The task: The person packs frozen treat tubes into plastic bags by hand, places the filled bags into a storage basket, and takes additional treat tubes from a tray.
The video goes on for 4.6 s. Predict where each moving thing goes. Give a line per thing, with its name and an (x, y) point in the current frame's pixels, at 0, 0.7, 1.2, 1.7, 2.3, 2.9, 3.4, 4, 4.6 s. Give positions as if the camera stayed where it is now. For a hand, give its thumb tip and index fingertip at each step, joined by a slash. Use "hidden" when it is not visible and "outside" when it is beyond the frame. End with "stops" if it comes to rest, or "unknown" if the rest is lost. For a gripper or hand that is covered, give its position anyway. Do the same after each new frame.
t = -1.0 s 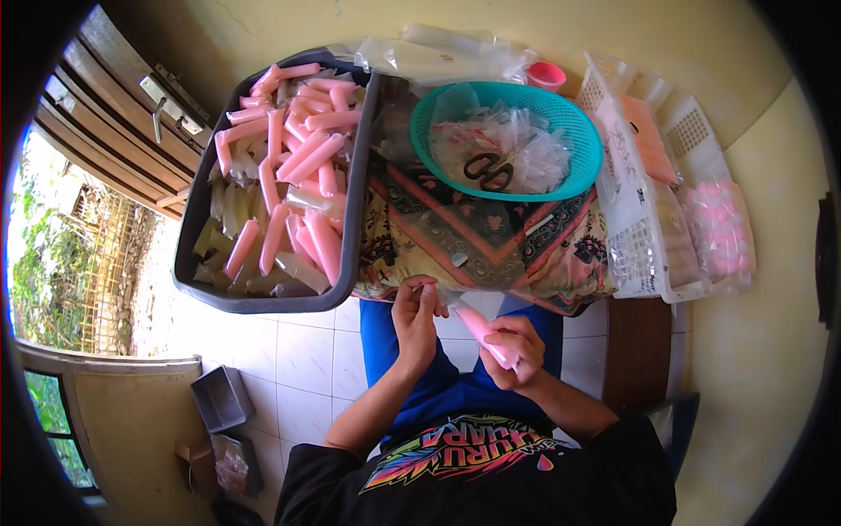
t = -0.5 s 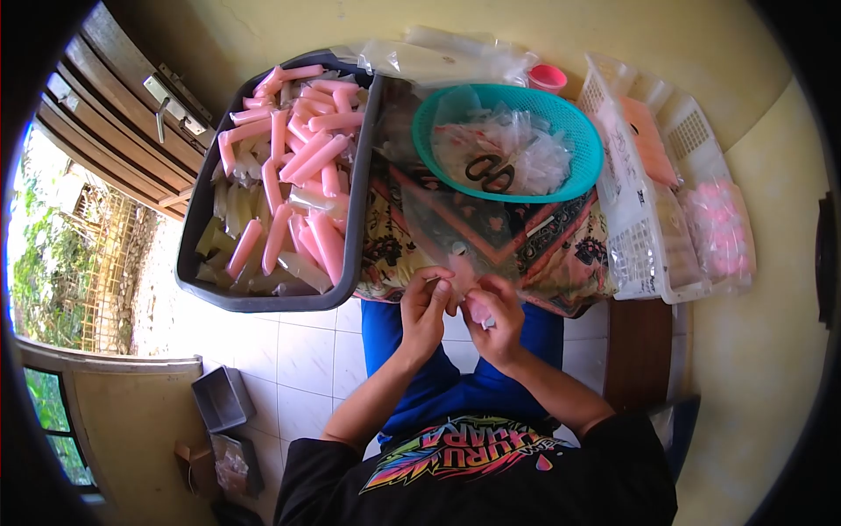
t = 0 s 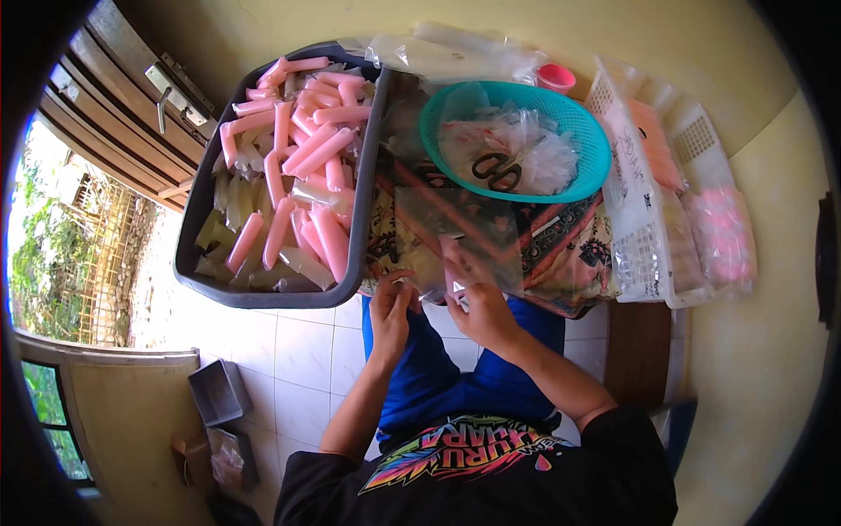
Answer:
clear plastic bag: (457, 239) (449, 241) (440, 235) (454, 238) (438, 247) stops
pink frozen treat tube: (453, 263) (409, 233) (400, 225) stops
pair of pink frozen treat tubes: (317, 150) (317, 150) (317, 150) (317, 150) (317, 150) (308, 147) (294, 146) (281, 144) (285, 144)
pink frozen treat tube: (281, 128) (281, 128) (281, 128) (281, 128) (281, 128) (281, 128) (281, 128) (271, 118) (253, 119)
left hand: (406, 283)/(410, 273) (398, 277)/(401, 266) (398, 278)/(403, 270) (410, 279)/(412, 267) (402, 330)/(409, 296) (277, 178)/(278, 169) (273, 155)/(268, 143) (267, 158)/(273, 132) (258, 127)/(256, 127)
right hand: (450, 297)/(445, 258) (420, 264)/(417, 222) (412, 252)/(404, 211) (450, 260)/(444, 224) (401, 255)/(405, 247) (303, 179)/(296, 168) (279, 162)/(261, 142) (274, 147)/(264, 134) (280, 133)/(277, 124)

